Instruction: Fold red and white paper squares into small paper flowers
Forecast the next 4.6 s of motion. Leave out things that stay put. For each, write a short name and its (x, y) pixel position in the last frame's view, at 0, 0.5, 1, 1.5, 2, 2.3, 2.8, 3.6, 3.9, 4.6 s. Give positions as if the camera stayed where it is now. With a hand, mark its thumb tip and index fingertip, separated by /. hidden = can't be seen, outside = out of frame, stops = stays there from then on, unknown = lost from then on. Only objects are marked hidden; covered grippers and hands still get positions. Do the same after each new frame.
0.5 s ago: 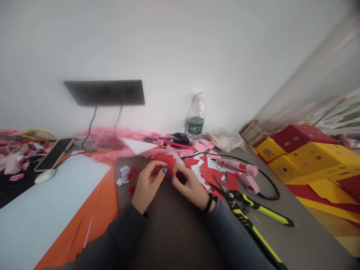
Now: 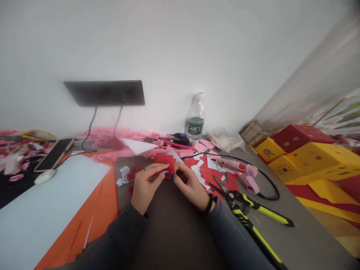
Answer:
left hand: (164, 171)/(170, 166) (163, 173)/(167, 170) (162, 173)/(166, 170) (167, 169)/(169, 173) (168, 171)/(169, 178) (168, 173)/(169, 180) (168, 174)/(169, 180) (172, 179)/(170, 184) (174, 179)/(173, 184) (169, 172)/(174, 174)
right hand: (172, 174)/(175, 177) (170, 177)/(171, 178) (169, 176)/(169, 178) (174, 169)/(170, 171) (172, 171)/(167, 170) (172, 170)/(169, 171) (170, 174)/(172, 176) (171, 177)/(174, 179) (171, 173)/(174, 177) (171, 175)/(168, 168)

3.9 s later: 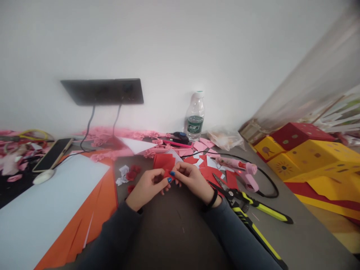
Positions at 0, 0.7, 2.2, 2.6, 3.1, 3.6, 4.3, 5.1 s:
thin wooden toothpick: hidden (176, 171) (167, 171) hidden hidden hidden hidden hidden
left hand: (173, 178)/(172, 183) (168, 171)/(173, 173) (170, 173)/(171, 171) (170, 171)/(168, 171) (169, 170)/(168, 173) (165, 170)/(171, 169) (165, 173)/(165, 169) (167, 174)/(168, 171)
right hand: (170, 172)/(174, 176) (170, 174)/(167, 167) (174, 169)/(175, 171) (171, 169)/(173, 172) (170, 169)/(171, 174) (167, 174)/(171, 182) (170, 171)/(170, 176) (171, 170)/(173, 175)

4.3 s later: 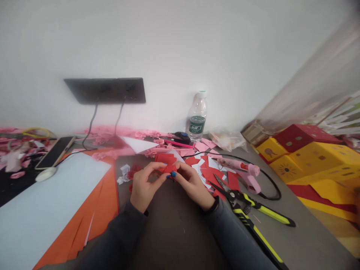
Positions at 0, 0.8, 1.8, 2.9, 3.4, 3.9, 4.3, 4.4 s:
small red paper flower piece: (170, 170) (173, 171) (170, 179) (168, 173) (167, 170) stops
thin wooden toothpick: hidden hidden hidden hidden (165, 166) (176, 170) stops
right hand: (171, 171)/(172, 176) (173, 170)/(174, 175) (168, 175)/(173, 182) (171, 169)/(170, 177) (176, 168)/(172, 170) (174, 168)/(174, 169) (174, 170)/(172, 172) (174, 170)/(171, 172)

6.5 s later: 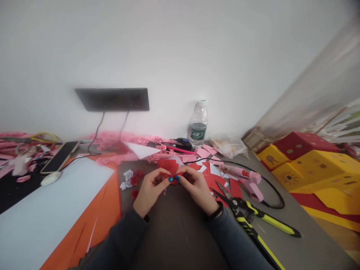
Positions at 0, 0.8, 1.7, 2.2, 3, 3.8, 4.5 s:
left hand: (172, 178)/(171, 177) (173, 177)/(172, 176) (176, 179)/(174, 179) (176, 178)/(174, 181) (178, 183)/(176, 181) (173, 175)/(168, 171) (173, 175)/(169, 171)

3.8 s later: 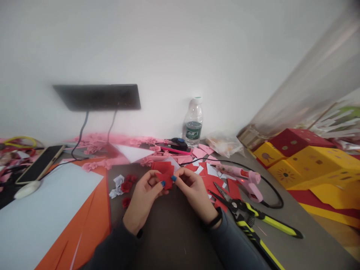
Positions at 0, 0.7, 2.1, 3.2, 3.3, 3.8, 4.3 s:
left hand: (168, 180)/(163, 175) (167, 180)/(164, 175) (164, 182)/(160, 177) (169, 185)/(163, 179) (169, 184)/(162, 179) (169, 187)/(165, 177) (174, 187)/(176, 183)
right hand: (172, 176)/(174, 180) (175, 180)/(170, 183) (169, 181)/(171, 185) (172, 179)/(172, 185) (171, 178)/(171, 185) (174, 177)/(174, 183) (171, 180)/(169, 174)

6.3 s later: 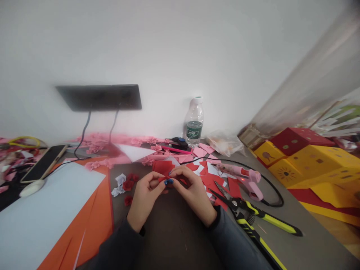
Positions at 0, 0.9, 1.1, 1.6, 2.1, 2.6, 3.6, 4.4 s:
left hand: (169, 180)/(166, 179) (168, 179)/(168, 181) (165, 177)/(168, 178) (165, 182)/(167, 177) (164, 182)/(168, 175) (162, 182)/(164, 176) (160, 177)/(166, 174) (166, 178)/(165, 184)
right hand: (170, 178)/(170, 178) (169, 177)/(174, 184) (169, 180)/(171, 189) (172, 182)/(175, 188) (172, 179)/(173, 185) (168, 182)/(165, 181) (174, 175)/(169, 174) (172, 179)/(163, 173)

